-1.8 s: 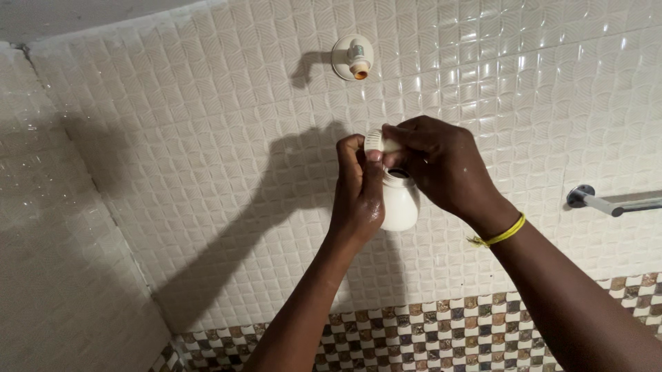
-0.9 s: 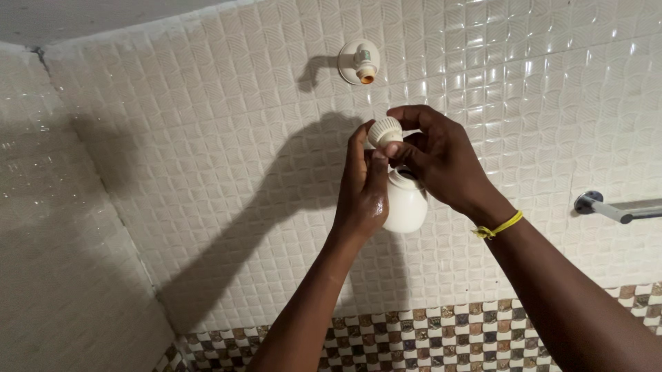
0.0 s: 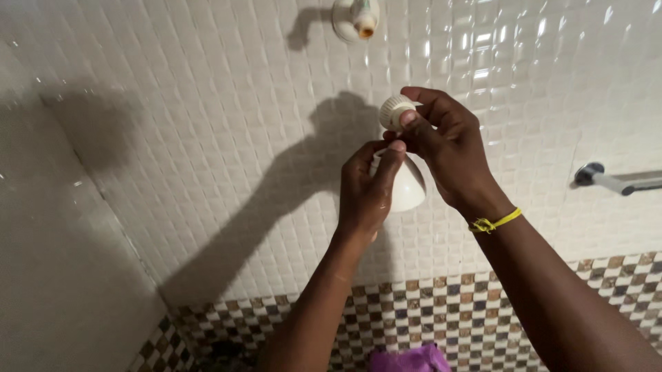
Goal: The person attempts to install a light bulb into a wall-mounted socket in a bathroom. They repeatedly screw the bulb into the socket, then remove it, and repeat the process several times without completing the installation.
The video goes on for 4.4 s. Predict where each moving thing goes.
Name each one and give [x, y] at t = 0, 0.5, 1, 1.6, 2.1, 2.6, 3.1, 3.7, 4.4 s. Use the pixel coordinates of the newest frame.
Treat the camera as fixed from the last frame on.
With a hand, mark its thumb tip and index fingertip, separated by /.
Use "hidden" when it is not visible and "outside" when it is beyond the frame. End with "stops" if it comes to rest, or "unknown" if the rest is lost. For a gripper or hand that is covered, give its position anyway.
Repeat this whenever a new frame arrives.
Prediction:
white bell-shaped shower head: [404, 183] [318, 297] outside outside outside outside outside hidden hidden
white ribbed collar nut: [396, 112] [320, 246] [234, 351] [185, 357] [200, 351] [195, 355] [279, 291] [398, 102] [368, 79]
white ball-joint connector: [404, 117] [328, 249] [242, 352] [190, 358] [204, 353] [199, 359] [289, 297] [414, 117] [372, 97]
left hand: [399, 145]/[406, 148] [323, 264]/[319, 252] [237, 368]/[230, 366] [176, 368]/[166, 371] [196, 363]/[187, 367] [189, 361]/[198, 354] [288, 310]/[269, 275] [394, 131]/[389, 82] [379, 93]/[356, 70]
right hand: [407, 114]/[404, 94] [334, 248]/[326, 230] [242, 351]/[242, 334] [188, 356]/[189, 347] [202, 353]/[206, 341] [197, 362]/[198, 344] [292, 301]/[286, 266] [406, 131]/[425, 89] [368, 99]/[380, 95]

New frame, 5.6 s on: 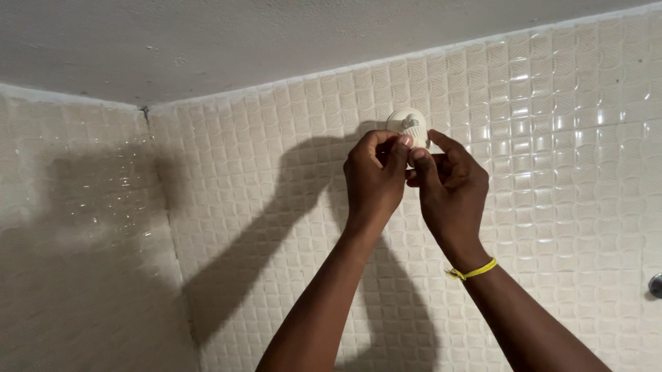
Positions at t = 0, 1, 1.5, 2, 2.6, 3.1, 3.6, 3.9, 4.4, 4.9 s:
left hand: [407, 136]/[405, 139] [405, 160]/[407, 126] [409, 131]/[408, 132] [392, 121]/[395, 136] [419, 133]/[419, 142] [421, 134]/[430, 149] [404, 141]/[419, 148] [413, 142]/[424, 153] [396, 141]/[414, 150] [391, 142]/[404, 152]
right hand: [416, 151]/[428, 133] [417, 146]/[424, 151] [419, 149]/[413, 142] [404, 154]/[414, 148] [433, 134]/[424, 154] [440, 130]/[428, 145] [428, 161]/[427, 164] [439, 153]/[432, 166] [448, 154]/[434, 161] [445, 150]/[435, 143]

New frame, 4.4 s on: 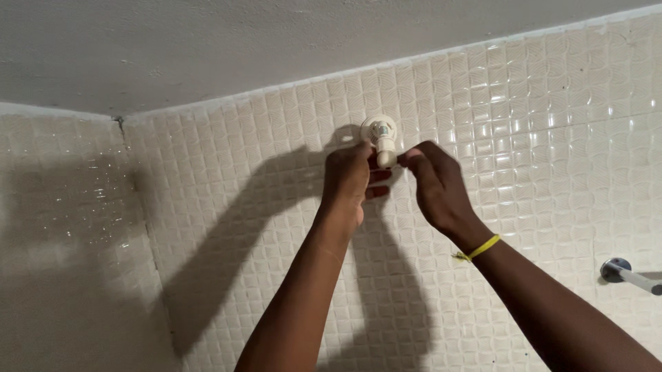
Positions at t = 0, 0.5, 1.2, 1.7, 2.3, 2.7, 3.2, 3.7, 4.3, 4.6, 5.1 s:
white ball-joint connector: [386, 155] [386, 155] [386, 160] [381, 153] [376, 147] [383, 149] [375, 149] [396, 135] stops
left hand: [367, 141]/[384, 150] [363, 142]/[375, 153] [372, 145]/[386, 157] [379, 129]/[378, 150] [365, 122]/[367, 145] [369, 130]/[368, 151] [365, 128]/[367, 144] [347, 213]/[334, 206] [264, 285]/[265, 288] [205, 365]/[205, 357] outside
right hand: [415, 154]/[402, 161] [412, 151]/[403, 144] [404, 138]/[391, 157] [399, 131]/[389, 155] [371, 126]/[366, 153] [380, 134]/[364, 147] [374, 126]/[358, 142] [362, 201]/[329, 216] [274, 278]/[254, 308] [212, 356]/outside outside

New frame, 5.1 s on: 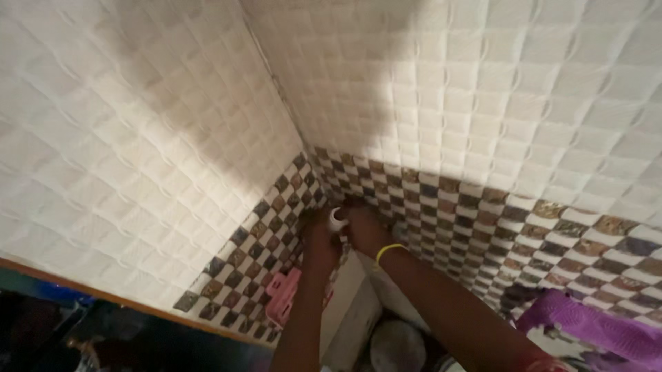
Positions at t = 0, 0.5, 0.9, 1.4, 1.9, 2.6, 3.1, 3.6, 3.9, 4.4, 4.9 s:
white bell-shaped shower head: [338, 223] [484, 196] hidden hidden hidden hidden hidden hidden hidden hidden hidden
left hand: [333, 232]/[341, 209] [484, 206]/[483, 146] unknown
right hand: [351, 228]/[341, 220] [489, 198]/[485, 170] unknown

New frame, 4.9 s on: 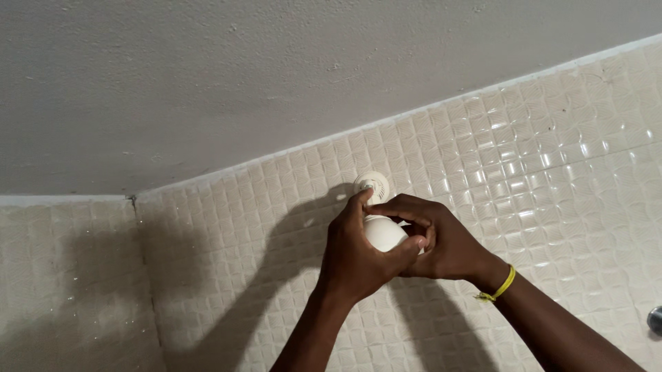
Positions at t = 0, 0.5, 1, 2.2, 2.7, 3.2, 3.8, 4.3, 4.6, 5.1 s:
white bell-shaped shower head: [385, 234] [379, 244] [380, 246] [384, 253] [386, 259] stops
white ball-joint connector: [374, 215] [374, 215] [373, 215] [376, 221] [378, 223] [380, 224] [380, 229] stops
left hand: [420, 242]/[372, 188] [411, 259]/[362, 205] [416, 258]/[374, 211] [418, 268]/[366, 226] [423, 272]/[360, 227] [426, 269]/[368, 234] [426, 277]/[372, 224] [426, 277]/[366, 227] stops
right hand: [393, 272]/[369, 212] [391, 287]/[368, 212] [388, 209]/[378, 224] [371, 202]/[364, 212] [351, 218]/[363, 227] [385, 204]/[374, 214] [386, 211]/[378, 222] [380, 218]/[376, 225] [386, 217]/[380, 225] [378, 215]/[377, 225]

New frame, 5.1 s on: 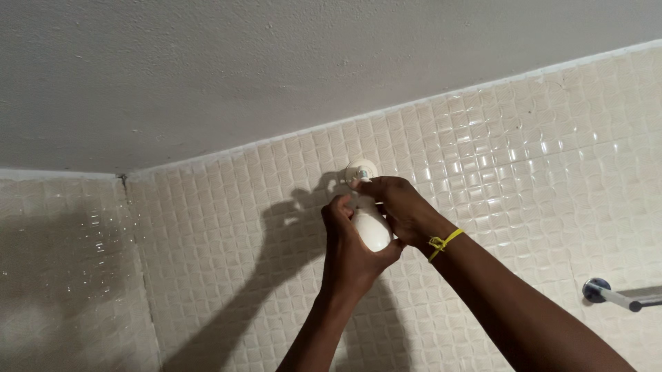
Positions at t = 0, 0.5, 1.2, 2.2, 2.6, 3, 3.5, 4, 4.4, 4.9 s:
white bell-shaped shower head: [372, 229] [375, 232] [378, 230] [391, 278] [413, 336] outside outside outside outside outside
white ball-joint connector: [365, 202] [368, 206] [372, 204] [395, 242] [429, 321] outside outside outside outside outside
left hand: [406, 243]/[348, 196] [406, 245]/[353, 188] [409, 249]/[354, 176] [418, 299]/[381, 234] [435, 351]/[413, 302] outside outside outside outside outside
right hand: [363, 185]/[361, 195] [363, 190]/[358, 198] [371, 190]/[365, 199] [394, 240]/[386, 233] [429, 331]/[428, 308] outside outside outside outside outside

